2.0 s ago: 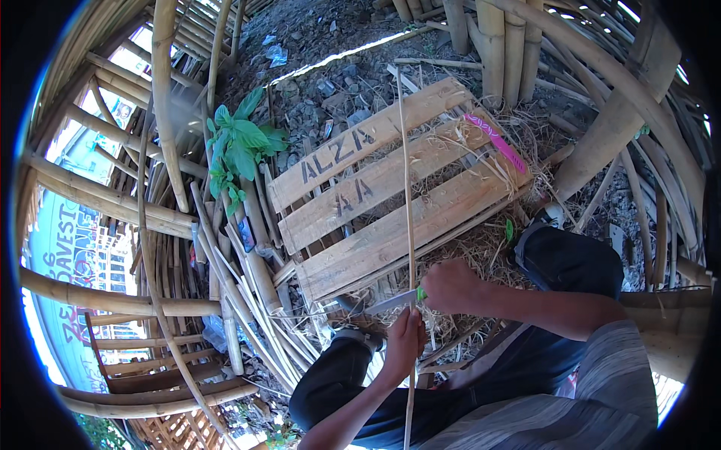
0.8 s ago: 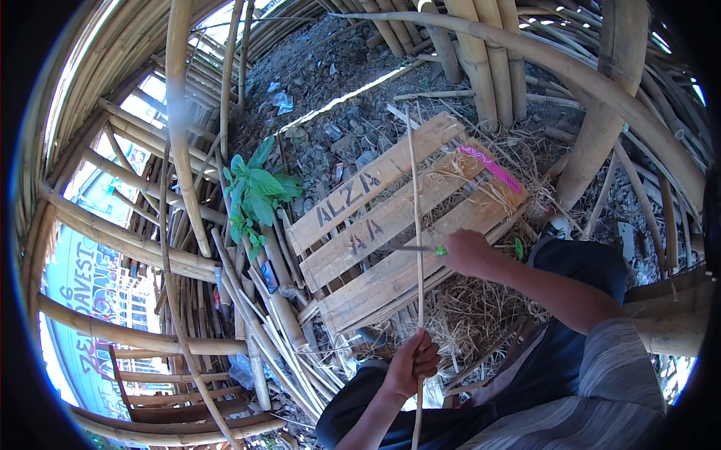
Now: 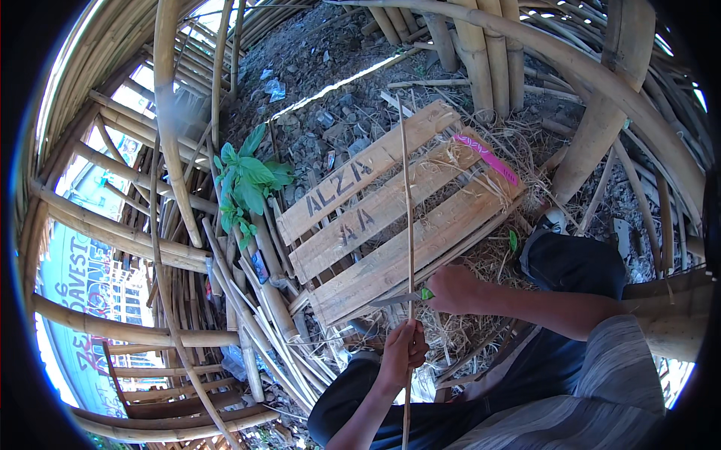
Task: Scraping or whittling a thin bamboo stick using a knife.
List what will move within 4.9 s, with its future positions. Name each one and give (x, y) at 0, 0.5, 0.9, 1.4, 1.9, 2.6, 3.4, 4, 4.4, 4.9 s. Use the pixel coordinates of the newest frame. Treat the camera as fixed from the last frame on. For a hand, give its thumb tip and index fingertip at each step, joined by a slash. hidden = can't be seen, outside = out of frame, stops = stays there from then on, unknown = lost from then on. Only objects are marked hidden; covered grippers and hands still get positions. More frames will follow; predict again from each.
thin bamboo stick: (411, 273) (413, 277) (407, 280) (419, 280) (420, 280) (422, 290) (418, 291) (409, 295) (412, 294) (416, 292)
knife with green handle: (419, 296) (426, 243) (427, 255) (422, 258) (426, 239) (421, 274) (427, 308) (421, 310) (423, 284) (418, 286)
left hand: (410, 324)/(418, 331) (415, 328)/(425, 342) (411, 319)/(421, 329) (424, 319)/(434, 327) (419, 310)/(429, 321) (421, 319)/(430, 330) (421, 322)/(423, 339) (419, 324)/(419, 338) (419, 324)/(418, 341) (424, 331)/(422, 346)
right hand: (431, 300)/(440, 292) (436, 253)/(446, 253) (435, 260)/(447, 256) (411, 264)/(417, 279) (416, 250)/(421, 260) (429, 287)/(439, 278) (437, 305)/(443, 300) (434, 297)/(442, 294) (431, 289)/(439, 285) (427, 288)/(436, 287)

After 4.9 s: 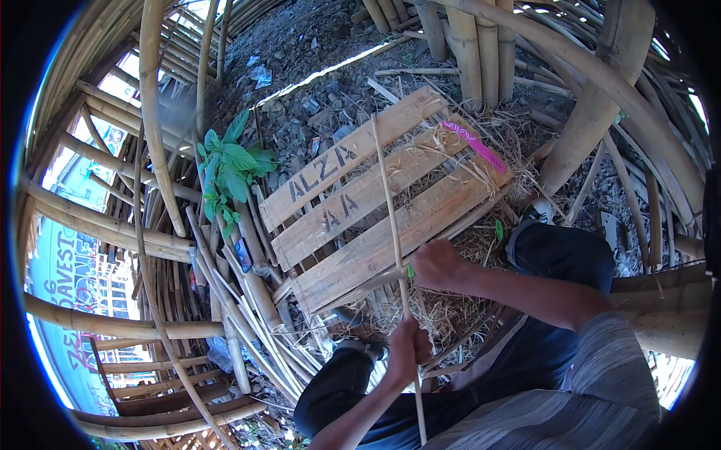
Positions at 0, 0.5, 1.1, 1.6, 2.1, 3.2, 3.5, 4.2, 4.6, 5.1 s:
knife with green handle: (404, 273) (411, 268) (427, 217) (411, 288) (413, 272) (409, 260) (412, 264) (416, 259) (420, 267) (415, 288)
left hand: (411, 319)/(409, 334) (415, 316)/(412, 334) (406, 309)/(411, 327) (402, 306)/(409, 327) (405, 310)/(410, 333) (409, 311)/(413, 335) (413, 314)/(417, 337) (410, 315)/(413, 338) (415, 318)/(419, 339) (408, 309)/(414, 329)
right hand: (413, 276)/(422, 274) (419, 270)/(427, 271) (434, 226)/(447, 221) (421, 291)/(430, 286) (424, 271)/(429, 267) (418, 267)/(426, 265) (421, 270)/(429, 266) (424, 267)/(434, 264) (434, 266)/(440, 261) (427, 292)/(437, 284)

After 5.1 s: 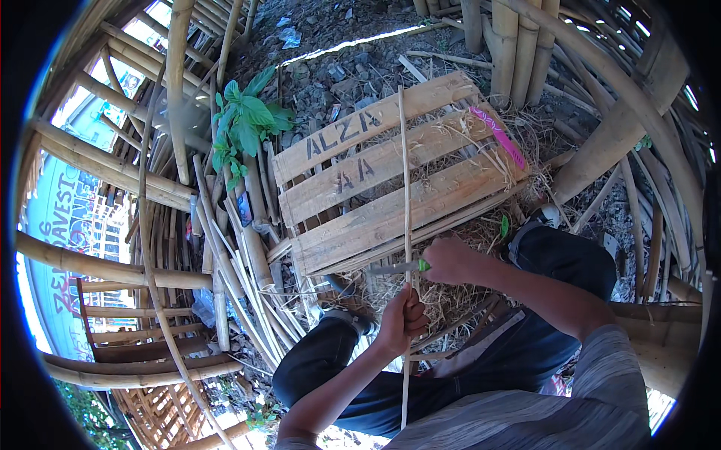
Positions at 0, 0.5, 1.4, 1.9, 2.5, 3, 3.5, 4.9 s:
thin bamboo stick: (408, 256) (411, 255) (428, 260) (420, 257) (419, 258) (412, 256) (416, 255) (409, 236)
knife with green handle: (417, 265) (416, 281) (448, 195) (420, 271) (419, 273) (425, 235) (427, 242) (435, 197)
left hand: (407, 285)/(410, 306) (409, 286)/(410, 306) (417, 297)/(418, 322) (413, 287)/(412, 311) (413, 290)/(411, 314) (409, 285)/(414, 305) (410, 295)/(413, 312) (406, 285)/(405, 305)
right hand: (428, 271)/(439, 265) (428, 286)/(433, 277) (449, 216)/(457, 217) (433, 275)/(439, 268) (433, 268)/(443, 264) (439, 244)/(445, 243) (442, 240)/(449, 241) (423, 208)/(428, 197)

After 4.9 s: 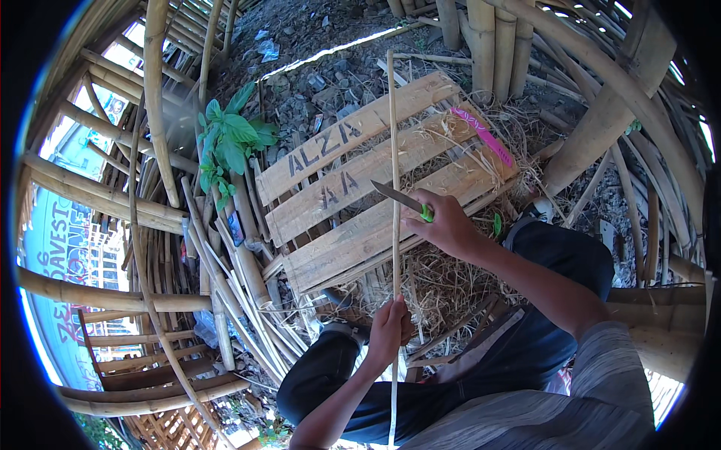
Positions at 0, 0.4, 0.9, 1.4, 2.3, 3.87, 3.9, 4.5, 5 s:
thin bamboo stick: (397, 247) (404, 254) (402, 266) (406, 267) (407, 268) (403, 292) (401, 293) (395, 299) (393, 301)
knife with green handle: (419, 207) (417, 209) (404, 260) (416, 225) (413, 245) (403, 252) (399, 262) (399, 280) (391, 301)
left hand: (398, 297)/(399, 317) (402, 299)/(402, 321) (395, 293)/(398, 321) (403, 304)/(405, 333) (404, 304)/(404, 333) (398, 345)/(398, 372) (397, 345)/(397, 371) (408, 355)/(410, 372) (405, 368)/(410, 383)
right hand: (408, 219)/(412, 207) (418, 209)/(420, 195) (414, 257)/(422, 251) (431, 227)/(439, 225) (430, 240)/(439, 237) (421, 249)/(427, 245) (417, 261)/(422, 256) (417, 275)/(423, 270) (411, 293)/(417, 289)

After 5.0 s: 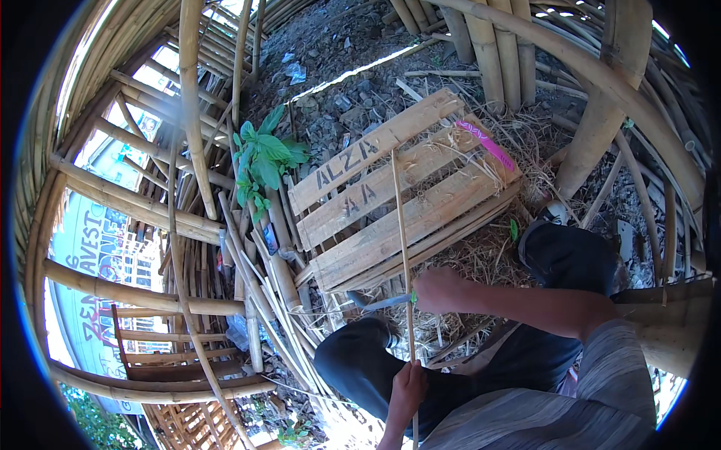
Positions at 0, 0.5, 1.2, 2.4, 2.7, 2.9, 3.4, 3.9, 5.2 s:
knife with green handle: (408, 298) (416, 262) (410, 313) (408, 303) (410, 274) (411, 322) (414, 281) (411, 307) (415, 284)
left hand: (418, 361)/(420, 375) (409, 348)/(422, 360) (407, 349)/(412, 364) (410, 348)/(414, 357) (418, 354)/(423, 364) (418, 348)/(423, 358) (416, 348)/(418, 358) (413, 346)/(415, 355) (416, 354)/(421, 365)
right hand: (427, 290)/(433, 287) (434, 266)/(438, 260) (427, 312)/(432, 307) (423, 307)/(431, 307) (424, 286)/(432, 287) (427, 317)/(434, 313) (429, 292)/(436, 293) (427, 306)/(433, 302) (431, 291)/(438, 289)

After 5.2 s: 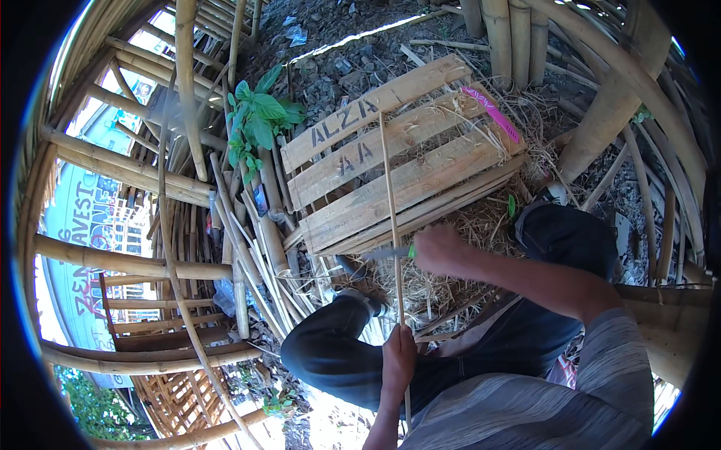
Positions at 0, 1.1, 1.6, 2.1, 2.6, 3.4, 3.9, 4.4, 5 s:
thin bamboo stick: (399, 272) (398, 278) (395, 282) (398, 293) (399, 293) (396, 293) (402, 297) (398, 298) (391, 286)
knife with green handle: (407, 252) (417, 224) (400, 277) (406, 283) (411, 239) (398, 268) (417, 215) (413, 225) (400, 241)
left hand: (405, 326)/(409, 338) (402, 338)/(405, 355) (400, 350)/(405, 364) (402, 371)/(406, 383) (399, 369)/(404, 382) (398, 372)/(404, 385) (397, 383)/(399, 396) (398, 380)/(400, 393) (393, 344)/(409, 355)
right hand: (423, 261)/(430, 259) (432, 232)/(438, 228) (420, 271)/(428, 268) (423, 280)/(431, 274) (425, 252)/(431, 253) (417, 255)/(425, 254) (427, 228)/(434, 230) (425, 232)/(433, 231) (391, 256)/(396, 267)

